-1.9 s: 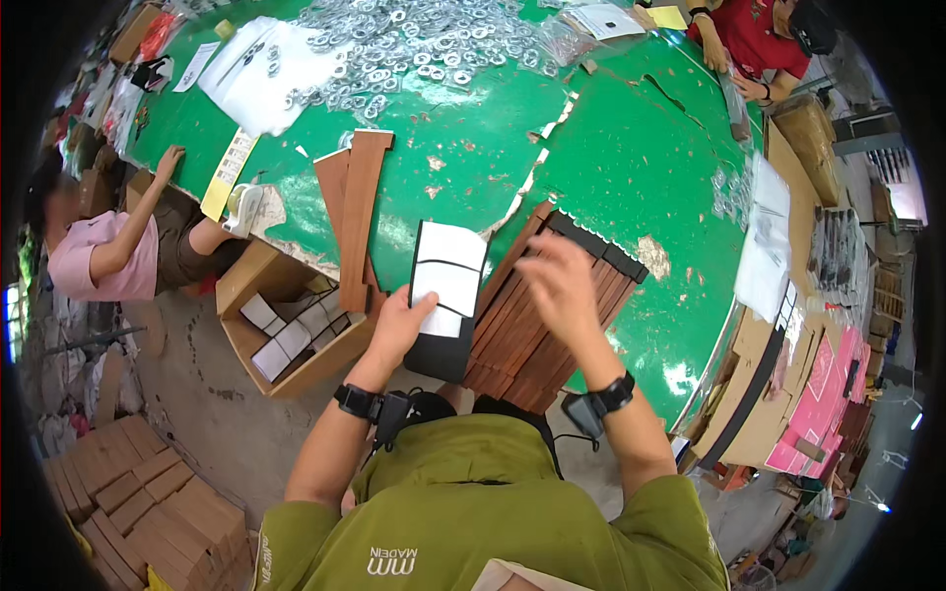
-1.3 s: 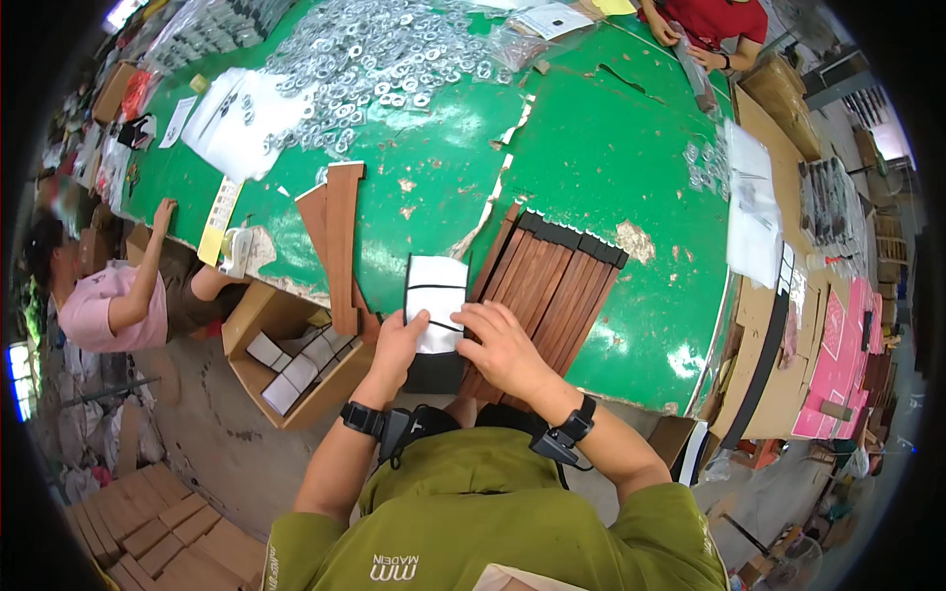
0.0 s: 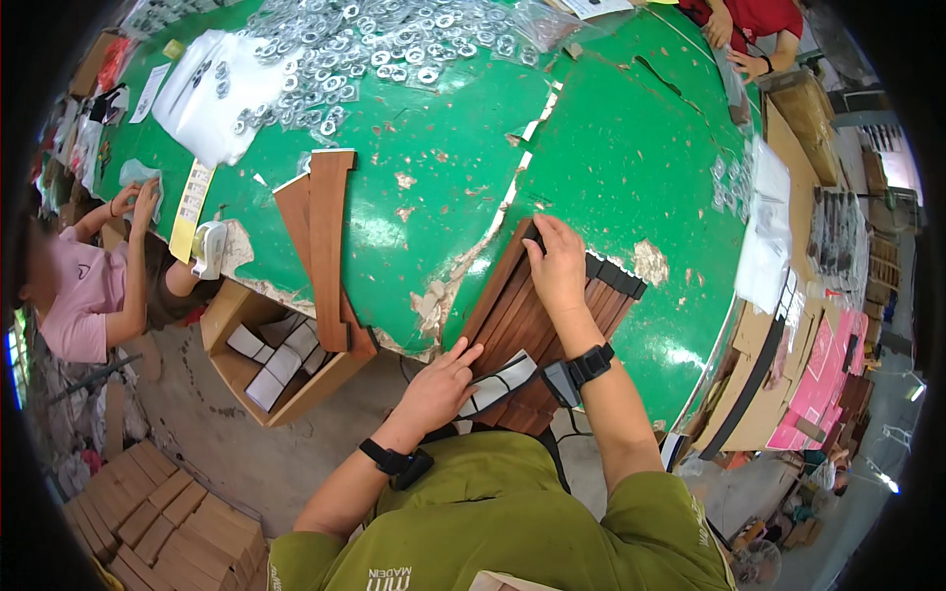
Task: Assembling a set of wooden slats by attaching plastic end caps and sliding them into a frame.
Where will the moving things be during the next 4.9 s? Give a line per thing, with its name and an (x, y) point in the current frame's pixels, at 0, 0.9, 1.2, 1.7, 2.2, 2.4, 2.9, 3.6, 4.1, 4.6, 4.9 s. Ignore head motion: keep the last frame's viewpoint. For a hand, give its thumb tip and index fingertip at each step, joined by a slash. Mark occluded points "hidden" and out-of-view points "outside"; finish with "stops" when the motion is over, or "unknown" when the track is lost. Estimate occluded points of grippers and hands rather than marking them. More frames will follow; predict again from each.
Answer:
long black foam pad strip with white ends: (495, 387) (448, 353) (365, 421) (677, 366) (689, 307) (696, 316) (696, 333) stops
large stack of wooden slats: (544, 328) (544, 328) (544, 328) (544, 328) (544, 328) (544, 328) (535, 332) (533, 325) (542, 305) stops
left hand: (474, 390)/(460, 384) (434, 356)/(416, 345) (312, 343)/(370, 349) (346, 341)/(339, 321) (388, 337)/(392, 326) (380, 367)/(370, 358) (435, 376)/(405, 372) (456, 388)/(490, 363) (447, 356)/(467, 332) (437, 390)/(427, 388) (547, 460)/(551, 444)
right hand: (526, 243)/(537, 217) (504, 275)/(538, 229) (408, 469)/(392, 425) (692, 381)/(707, 336) (697, 305)/(707, 300) (682, 323)/(713, 312) (541, 402)/(579, 347) (544, 376)/(586, 335) (593, 431)/(608, 404) (641, 487)/(650, 485) (634, 479)/(644, 473)

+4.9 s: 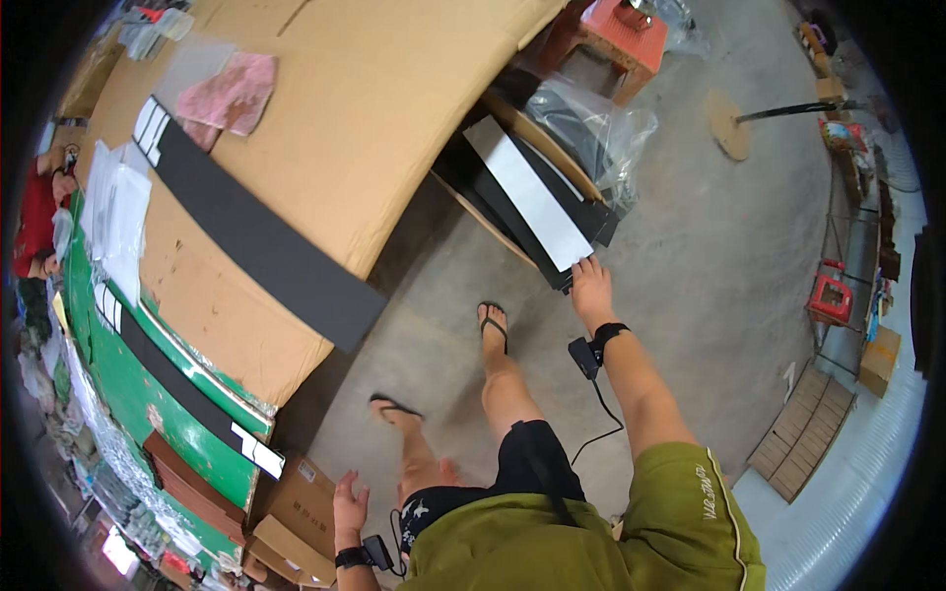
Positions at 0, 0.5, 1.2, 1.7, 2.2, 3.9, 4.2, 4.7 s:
black foam pad strip with white backing: (529, 195) (528, 187) (374, 575) outside (301, 562) (256, 540) stops
small black foam pad: hidden hidden hidden (291, 578) (231, 522) (239, 510) stops
left hand: (363, 487)/(352, 473) (378, 469)/(366, 449) (389, 522)/(387, 512) (314, 563)/(308, 557) (276, 528)/(276, 521) (256, 505)/(255, 506) stops
right hand: (573, 288)/(574, 263) (552, 269)/(553, 262) (376, 515)/(363, 505) (301, 578)/(289, 571) (245, 516)/(237, 511) (255, 504)/(236, 502) (253, 502)/(236, 501) (244, 492)/(226, 493)

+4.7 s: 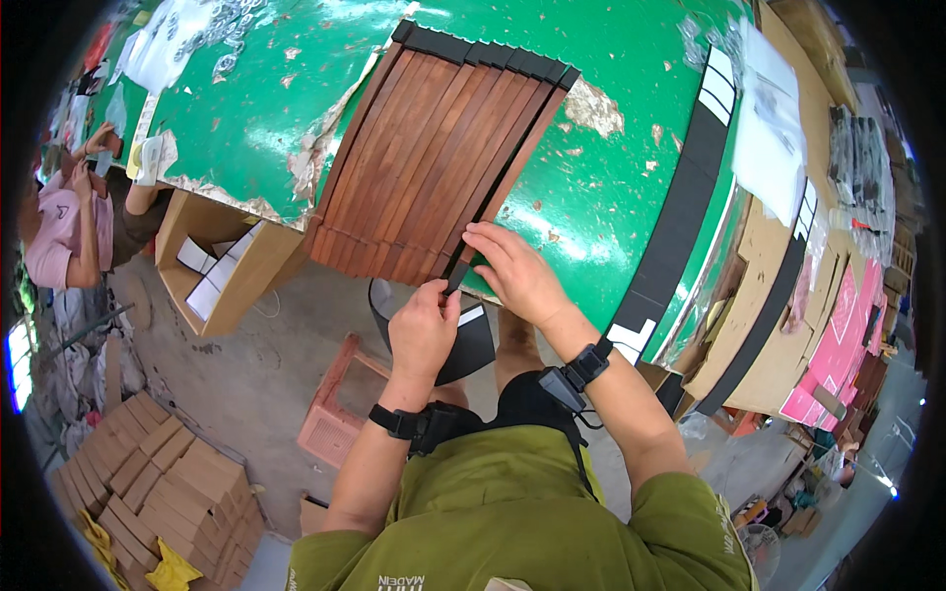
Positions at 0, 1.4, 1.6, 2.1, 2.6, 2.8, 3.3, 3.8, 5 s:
black foam pad strip with white backing: (455, 343) (457, 341) (458, 340) (455, 350) (433, 376) (431, 375) (440, 386) (457, 353) (466, 340)
small black foam pad: (457, 276) (452, 285) (451, 286) (444, 293) stops
small black foam pad: hidden hidden hidden hidden hidden (434, 344) (432, 319) (451, 289) (453, 277)
left hand: (455, 296)/(442, 286) (456, 296)/(442, 287) (456, 295)/(441, 286) (429, 294)/(411, 285) (415, 308)/(401, 298) (412, 312)/(401, 301) (433, 328)/(430, 317) (451, 303)/(435, 296) (458, 291)/(444, 288)
right hand: (482, 272)/(470, 237) (492, 283)/(453, 268) (490, 281)/(454, 265) (473, 325)/(469, 294) (432, 351)/(432, 332) (442, 335)/(436, 329) (458, 336)/(444, 297) (470, 298)/(468, 254) (491, 288)/(469, 253)

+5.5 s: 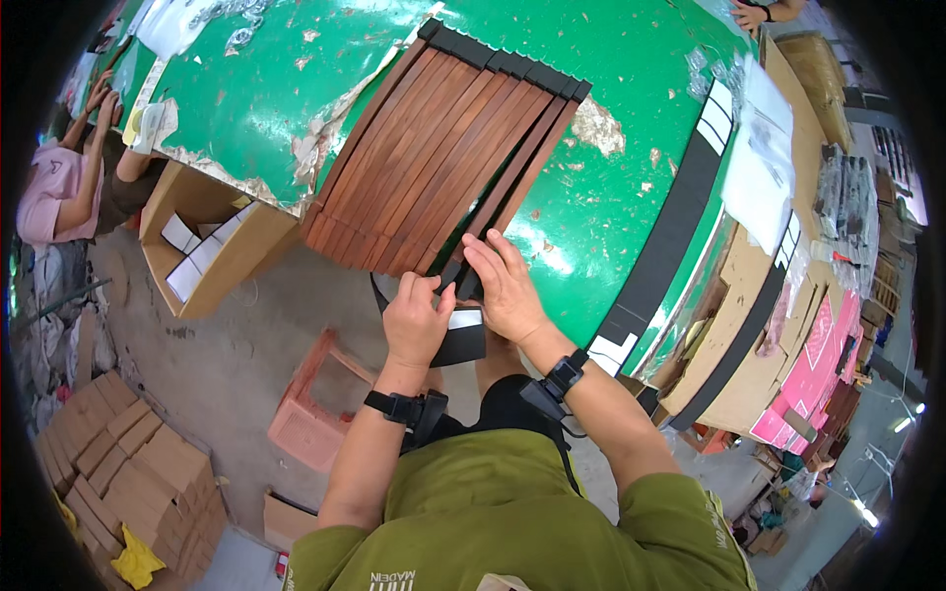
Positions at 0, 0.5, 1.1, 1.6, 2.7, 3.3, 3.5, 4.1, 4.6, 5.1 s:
black foam pad strip with white backing: (455, 338) (450, 336) (447, 336) (452, 336) (453, 344) (409, 361) (396, 364) (398, 371) (410, 361) (432, 355)
left hand: (449, 287)/(436, 283) (444, 285)/(431, 280) (444, 285)/(430, 280) (445, 284)/(432, 279) (455, 297)/(439, 291) (379, 294)/(366, 279) (369, 305)/(359, 284) (388, 338)/(382, 299) (391, 330)/(387, 302) (413, 331)/(413, 308)
right hand: (473, 287)/(459, 255) (466, 292)/(466, 243) (470, 285)/(462, 245) (472, 288)/(441, 267) (471, 298)/(446, 265) (414, 372)/(426, 336) (399, 367)/(414, 327) (399, 352)/(403, 330) (414, 326)/(422, 327) (438, 327)/(442, 330)

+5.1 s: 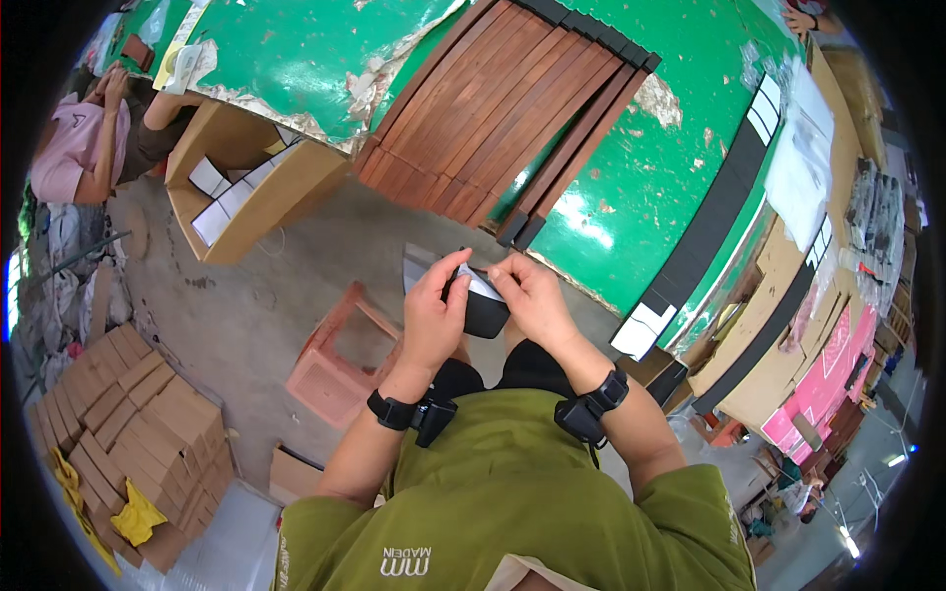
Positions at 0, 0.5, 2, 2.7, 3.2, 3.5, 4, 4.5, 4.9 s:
black foam pad strip with white backing: (480, 304) (472, 320) (462, 316) (485, 299) (484, 293) (484, 295) (475, 298) (463, 295) (351, 291)
small bundle of wooden slats: (579, 149) (579, 149) (579, 149) (579, 149) (579, 149) (579, 149) (579, 149) (579, 149) (573, 129)
small black foam pad: (482, 273) (492, 256) (473, 240) (492, 223) (491, 219) (492, 219) (487, 225) (488, 218) hidden
left hand: (465, 277)/(467, 253) (448, 286)/(452, 274) (471, 259)/(457, 250) (489, 237)/(476, 232) (488, 237)/(477, 232) (487, 237)/(476, 232) (486, 240)/(472, 223) (479, 240)/(467, 221) (318, 255)/(307, 242)
right hand: (488, 276)/(491, 280) (512, 257)/(507, 255) (489, 241)/(502, 191) (495, 243)/(513, 181) (496, 242)/(512, 179) (495, 242)/(505, 180) (491, 240)/(483, 190) (491, 244)/(502, 172) (519, 153)/(595, 130)

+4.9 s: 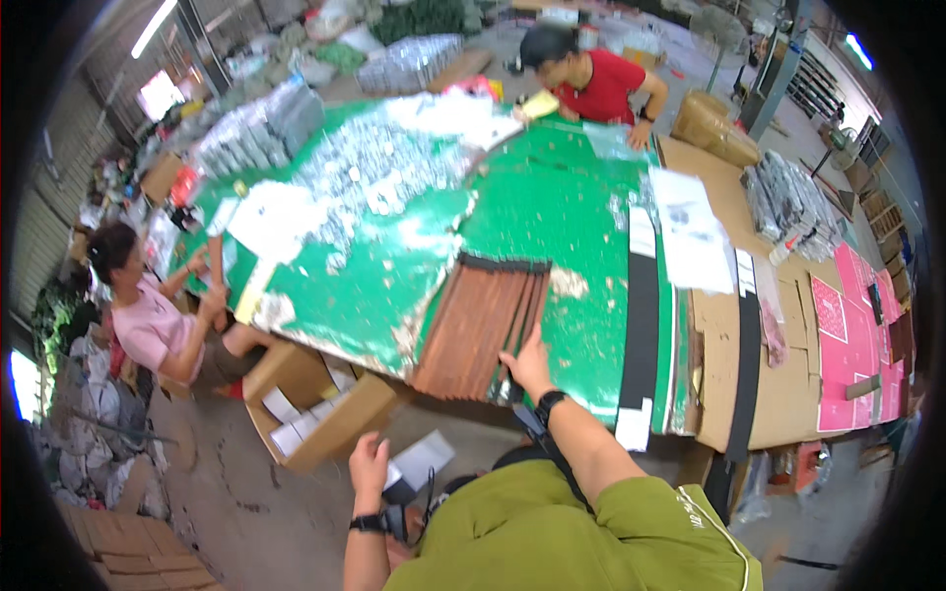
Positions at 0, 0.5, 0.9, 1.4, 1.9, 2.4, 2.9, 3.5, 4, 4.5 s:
black foam pad strip with white backing: (412, 470) (354, 522) (364, 502) (380, 469) (403, 423) (399, 477) (432, 479) (462, 456) (483, 461) (490, 451)
small bundle of wooden slats: (523, 325) (560, 321) (574, 227) stops
left hand: (386, 445)/(376, 438) (327, 490)/(323, 489) (346, 449)/(340, 446) (360, 403)/(351, 404) (362, 371)/(362, 368) (365, 432)/(362, 424) (423, 439)/(416, 433) (477, 425)/(472, 415) (488, 426)/(479, 420) (489, 412)/(477, 412)
right hand: (500, 355)/(539, 321) (561, 341)/(576, 320) (577, 247)/(577, 244) (474, 354)/(465, 337) (428, 428)/(407, 396) (409, 456)/(384, 440) (452, 465)/(445, 456) (488, 419)/(478, 413) (488, 413)/(482, 403) (493, 405)/(492, 374)

